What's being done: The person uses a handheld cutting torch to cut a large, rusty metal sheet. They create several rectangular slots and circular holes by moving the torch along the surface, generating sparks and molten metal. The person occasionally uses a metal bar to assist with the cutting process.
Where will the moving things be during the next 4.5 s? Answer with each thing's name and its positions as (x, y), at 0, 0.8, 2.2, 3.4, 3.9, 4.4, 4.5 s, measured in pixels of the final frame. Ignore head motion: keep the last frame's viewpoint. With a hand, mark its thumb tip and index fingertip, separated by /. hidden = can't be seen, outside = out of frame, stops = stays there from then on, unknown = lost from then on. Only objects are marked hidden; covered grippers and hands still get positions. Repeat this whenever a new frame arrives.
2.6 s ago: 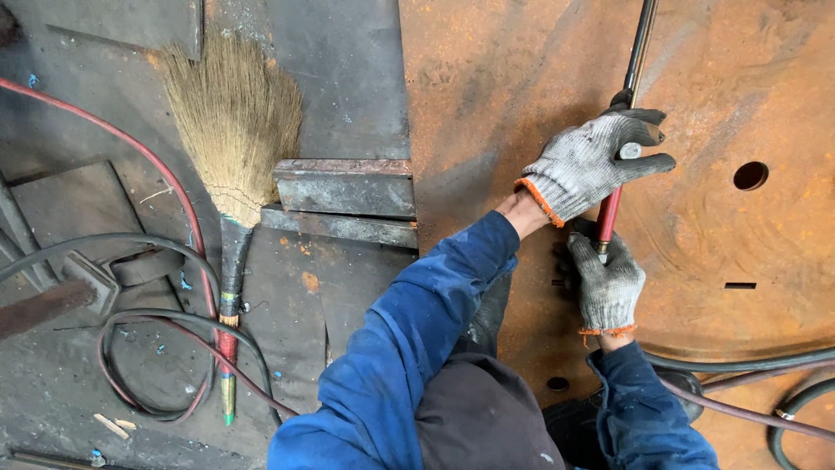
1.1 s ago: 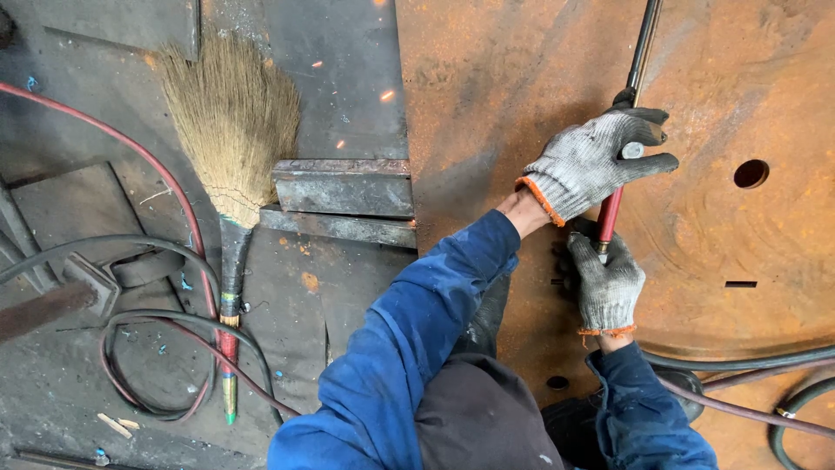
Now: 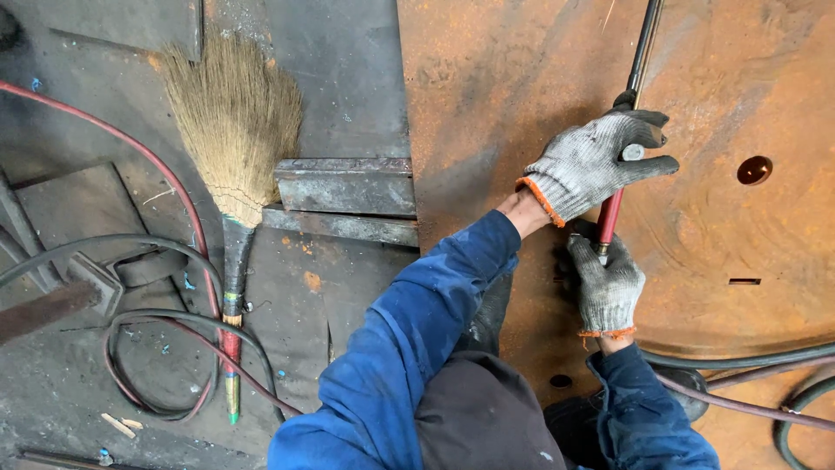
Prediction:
left hand: (669, 171)/(656, 138) (664, 176)/(647, 148) (662, 174)/(644, 146) stops

